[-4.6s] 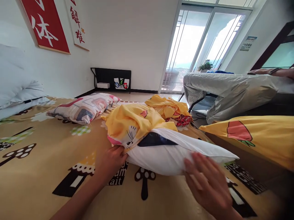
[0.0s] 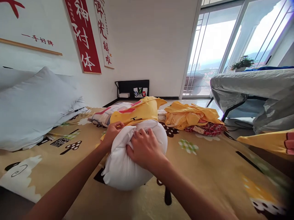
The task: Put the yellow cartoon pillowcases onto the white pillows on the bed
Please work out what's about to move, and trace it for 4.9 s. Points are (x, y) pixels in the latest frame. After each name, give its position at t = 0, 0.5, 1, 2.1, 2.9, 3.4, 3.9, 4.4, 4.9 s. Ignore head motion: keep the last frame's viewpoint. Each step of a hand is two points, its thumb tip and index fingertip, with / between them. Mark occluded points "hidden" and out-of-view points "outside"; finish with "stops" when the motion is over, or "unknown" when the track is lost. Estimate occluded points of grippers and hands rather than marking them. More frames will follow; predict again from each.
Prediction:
white pillow: (136, 153) (138, 155) (139, 162) (127, 161) (142, 134) (130, 136) (131, 141) (137, 146) (143, 151)
yellow rabbit pillowcase: hidden (134, 118) (134, 122) (117, 124) (116, 130) (111, 122) (112, 127) (118, 128) (122, 131)
right hand: (128, 144)/(133, 141) (125, 140)/(124, 133) (144, 156)/(146, 139) (131, 140)/(127, 131) (130, 159)/(130, 138) (131, 146)/(131, 126) (131, 174)/(121, 168) (136, 180)/(127, 173) (138, 179)/(131, 173)

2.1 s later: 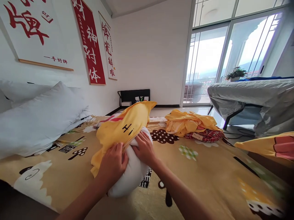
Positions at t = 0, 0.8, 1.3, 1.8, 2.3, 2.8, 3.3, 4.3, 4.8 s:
white pillow: (131, 162) (144, 139) (133, 141) (134, 144) (139, 149) (144, 154) (141, 148) (146, 152) (149, 152)
yellow rabbit pillowcase: (122, 130) (121, 135) (118, 128) (118, 132) (123, 134) (127, 136) (123, 134) (128, 135) (134, 130)
left hand: (124, 153)/(124, 148) (136, 152)/(138, 151) (122, 155)/(125, 147) (118, 163)/(118, 157) (120, 164)/(122, 163) (124, 164)/(127, 168) (120, 164)/(122, 169) (124, 166)/(125, 161) (131, 156)/(134, 156)
right hand: (134, 144)/(131, 136) (133, 161)/(133, 142) (134, 149)/(134, 131) (135, 173)/(126, 167) (139, 180)/(131, 172) (141, 180)/(134, 174) (134, 173)/(127, 166) (140, 179)/(133, 172) (141, 174)/(136, 166)

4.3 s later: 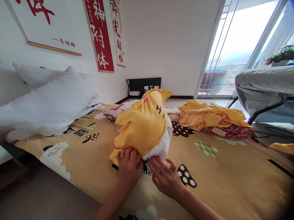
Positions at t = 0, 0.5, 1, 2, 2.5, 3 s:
white pillow: (161, 144) (166, 144) (199, 123) (226, 124) hidden (228, 77)
yellow rabbit pillowcase: (142, 124) (150, 120) (182, 80) hidden hidden hidden
left hand: (137, 156)/(138, 151) (146, 148)/(150, 148) (195, 117)/(187, 121) unknown
right hand: (154, 171)/(146, 163) (155, 166)/(150, 158) (151, 133)/(151, 118) (165, 129)/(163, 129) (173, 89)/(168, 90) unknown

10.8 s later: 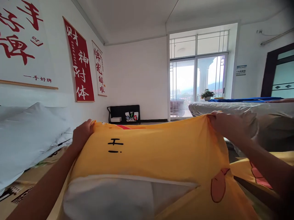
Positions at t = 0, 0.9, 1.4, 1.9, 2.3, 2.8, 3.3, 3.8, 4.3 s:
white pillow: (126, 196) (135, 170) (137, 163) (134, 170) (131, 172) (127, 166) (127, 183) (134, 172) hidden
yellow rabbit pillowcase: (154, 165) (157, 183) (158, 190) (155, 182) (155, 184) (152, 191) (165, 201) (164, 203) (152, 194)
left hand: (95, 123)/(92, 128) (82, 196)/(85, 194) unknown

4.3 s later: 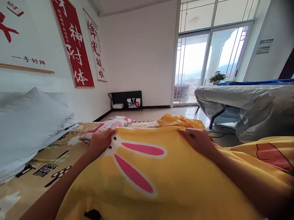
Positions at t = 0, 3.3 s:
yellow rabbit pillowcase: (158, 174) (150, 145)
left hand: (115, 138)/(116, 142) (97, 151)/(90, 140)
right hand: (179, 133)/(190, 144) (203, 135)/(208, 130)

